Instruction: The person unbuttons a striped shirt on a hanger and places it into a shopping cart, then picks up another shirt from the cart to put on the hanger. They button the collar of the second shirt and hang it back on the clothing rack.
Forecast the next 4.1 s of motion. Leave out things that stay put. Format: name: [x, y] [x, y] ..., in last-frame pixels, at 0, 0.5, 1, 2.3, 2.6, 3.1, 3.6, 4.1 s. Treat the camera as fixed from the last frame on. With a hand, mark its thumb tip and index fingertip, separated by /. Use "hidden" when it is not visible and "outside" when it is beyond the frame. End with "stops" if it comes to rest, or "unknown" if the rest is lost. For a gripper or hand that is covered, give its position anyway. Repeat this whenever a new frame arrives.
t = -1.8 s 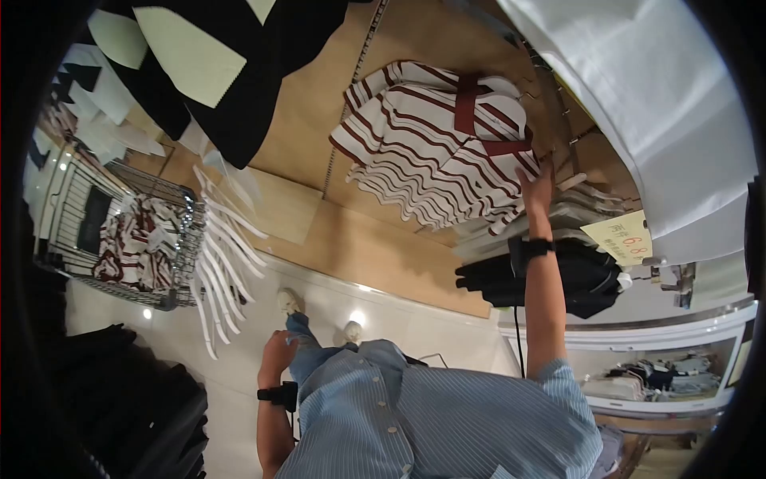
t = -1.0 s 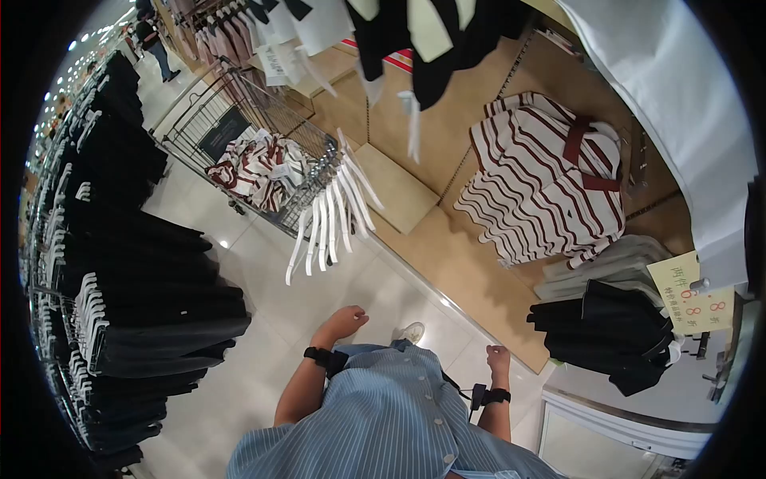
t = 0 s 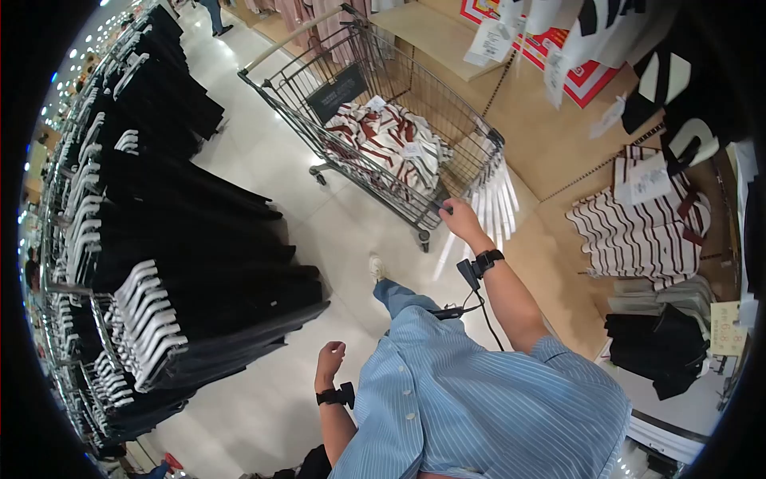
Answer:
metal shopping cart: [375, 128] [373, 118] [377, 118] [384, 137] [378, 128] [378, 130] [377, 132] [372, 104]
red and white striped polo shirt: hidden hidden hidden [367, 138] [363, 102] [351, 27] [323, 35] [341, 81]
left hand: [342, 345]/[341, 345] [288, 259]/[289, 263] [328, 121]/[328, 119] [345, 143]/[343, 148] [357, 93]/[358, 97] [320, 43]/[327, 41] [287, 46]/[292, 44] [334, 67]/[334, 68]
right hand: [441, 209]/[446, 206] [419, 200]/[425, 197] [424, 209]/[423, 206] [427, 208]/[421, 206] [427, 209]/[421, 207] [428, 210]/[421, 207] [426, 210]/[422, 208] [357, 113]/[371, 93]

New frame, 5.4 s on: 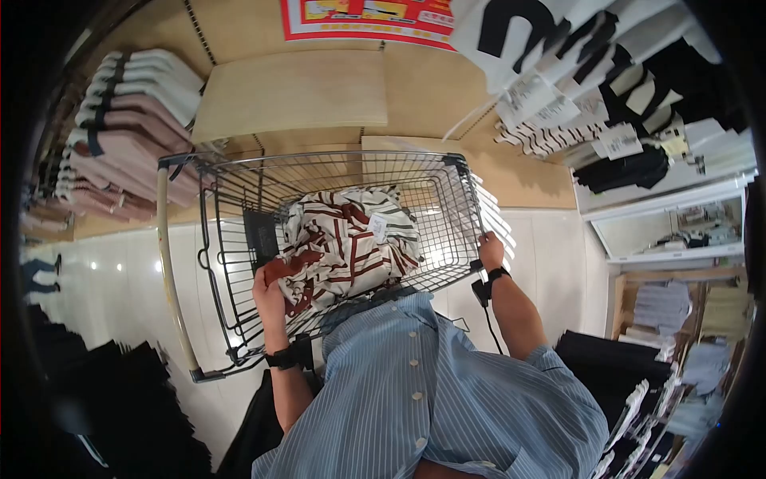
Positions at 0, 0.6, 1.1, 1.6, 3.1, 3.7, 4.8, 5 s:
red and white striped polo shirt: [317, 269] [321, 266] [326, 263] [332, 262] [317, 252] [306, 254] [343, 274] [345, 272]
white plastic hanger: [493, 249] [498, 265] [524, 288] [486, 266] [468, 255] [447, 256] [321, 260] [320, 268]
left hand: [276, 276]/[277, 264] [284, 270]/[285, 259] [293, 267]/[296, 254] [298, 269]/[301, 257] [379, 244]/[373, 219] [398, 280]/[385, 235] [292, 284]/[282, 260] [296, 288]/[287, 261]
right hand: [480, 236]/[485, 235] [515, 261]/[516, 263] [563, 269]/[558, 279] [512, 252]/[511, 255] [457, 267]/[465, 224] [423, 274]/[433, 242] [469, 217]/[467, 205] [480, 211]/[478, 200]

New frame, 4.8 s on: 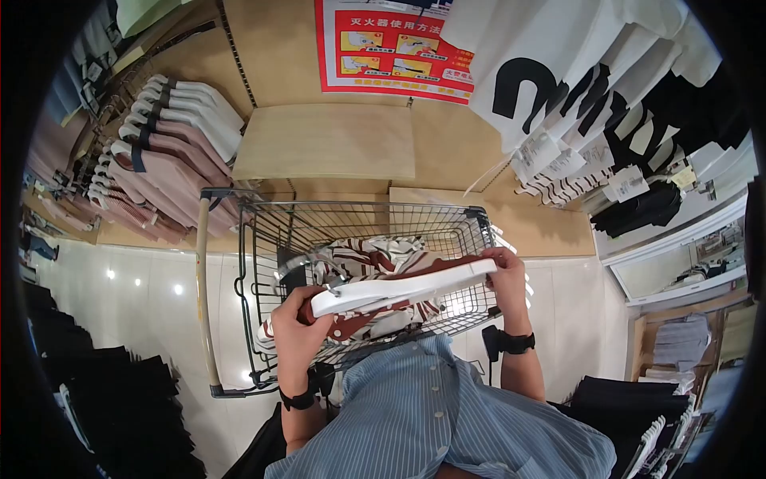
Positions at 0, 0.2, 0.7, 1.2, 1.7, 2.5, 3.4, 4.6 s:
red and white striped polo shirt: [371, 311] [374, 309] [377, 308] [389, 323] [439, 227] [627, 381] [635, 383] [650, 253]
white plastic hanger: [353, 296] [353, 303] [374, 276] [402, 321] [644, 256] hidden [660, 435] [675, 244]
left hand: [328, 313]/[321, 292] [330, 317]/[325, 294] [338, 293]/[321, 270] [352, 319]/[336, 291] [391, 298]/[328, 245] [524, 395]/[550, 371] [584, 362]/[588, 332] [621, 238]/[615, 248]
right hand: [485, 264]/[483, 253] [495, 258]/[493, 249] [446, 344]/[447, 318] [463, 305]/[460, 295] [596, 278]/[604, 268] [659, 405]/[660, 399] [637, 439]/[639, 438] [671, 263]/[675, 261]

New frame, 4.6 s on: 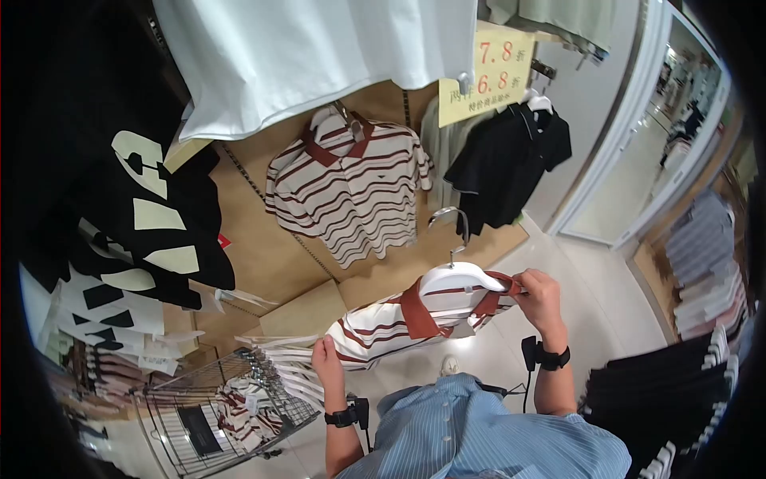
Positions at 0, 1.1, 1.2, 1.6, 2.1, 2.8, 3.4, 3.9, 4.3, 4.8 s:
red and white striped polo shirt: [413, 321] [364, 228] [370, 226] [375, 227] [380, 228] [393, 224] [388, 224] [384, 225] [388, 215] [391, 215]
white plastic hanger: [455, 279] [376, 178] [373, 179] stops
left hand: [327, 336]/[332, 351] [305, 290]/[301, 295] [312, 293]/[298, 298] [383, 235]/[362, 238] [385, 246]/[381, 250] [404, 252]/[403, 254] [412, 251]/[409, 251] [406, 256]/[403, 258] [396, 226]/[383, 235] [399, 237]/[399, 247]
right hand: [513, 290]/[518, 283] [430, 184]/[433, 170] [431, 177]/[435, 153] [421, 236]/[424, 226] [399, 238]/[401, 232] [412, 245]/[409, 247] [413, 244]/[413, 249] [416, 238]/[416, 244] [421, 231]/[424, 238] [410, 231]/[409, 237]

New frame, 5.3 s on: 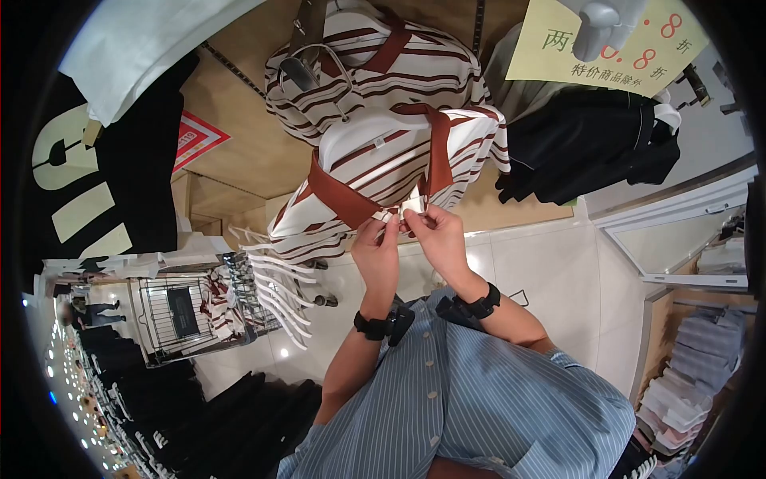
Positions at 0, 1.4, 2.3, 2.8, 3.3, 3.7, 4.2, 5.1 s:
red and white striped polo shirt: [383, 180] [392, 183] [388, 186] [373, 187] [381, 132] [388, 106] [387, 120] [387, 120]
white plastic hanger: [356, 128] [356, 128] [356, 128] [346, 129] [346, 58] [342, 36] [326, 38] [326, 38]
left hand: [395, 217]/[396, 222] [377, 199]/[374, 193] [388, 214]/[393, 199] [396, 255]/[395, 230] [341, 286]/[341, 281] [328, 293]/[327, 291] [335, 295]/[334, 294] [319, 354]/[320, 352]
right hand: [408, 212]/[407, 220] [427, 214]/[416, 202] [406, 204]/[411, 187] [405, 147]/[412, 91] [404, 75]/[408, 53] [393, 42]/[400, 25] [428, 75]/[441, 53] [423, 262]/[425, 253]

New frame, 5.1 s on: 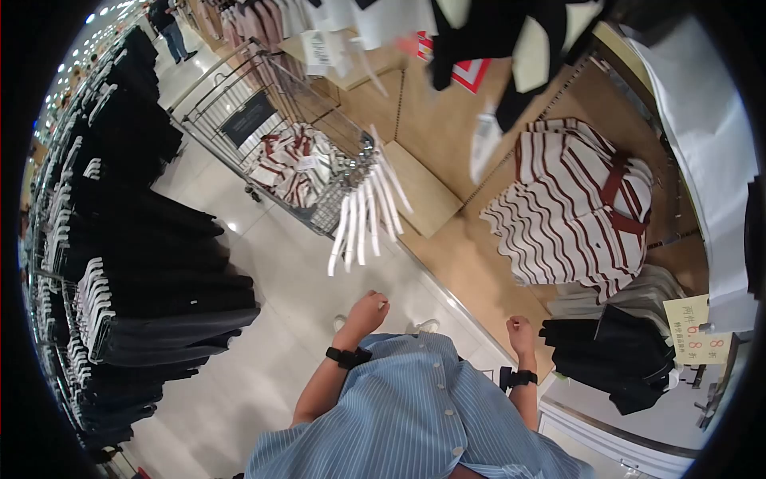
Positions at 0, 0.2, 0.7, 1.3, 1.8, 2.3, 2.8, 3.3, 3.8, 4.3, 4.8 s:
red and white striped polo shirt: [287, 162] [287, 162] [287, 162] [287, 162] [287, 162] [287, 162] [287, 162] [290, 155] [285, 162] [230, 100] [249, 125]
left hand: [387, 305]/[386, 304] [316, 315]/[314, 313] [244, 348]/[244, 349] [199, 248]/[199, 249] [208, 172]/[210, 168] [224, 155]/[225, 152] [244, 149]/[245, 150] [266, 169]/[273, 168] [262, 159]/[269, 158] [209, 67]/[223, 64] [229, 90]/[237, 91]
right hand: [508, 323]/[511, 319] [453, 301]/[458, 296] [320, 235]/[326, 229] [294, 203]/[303, 206] [296, 202]/[304, 212] [294, 199]/[299, 213] [293, 199]/[300, 210] stops

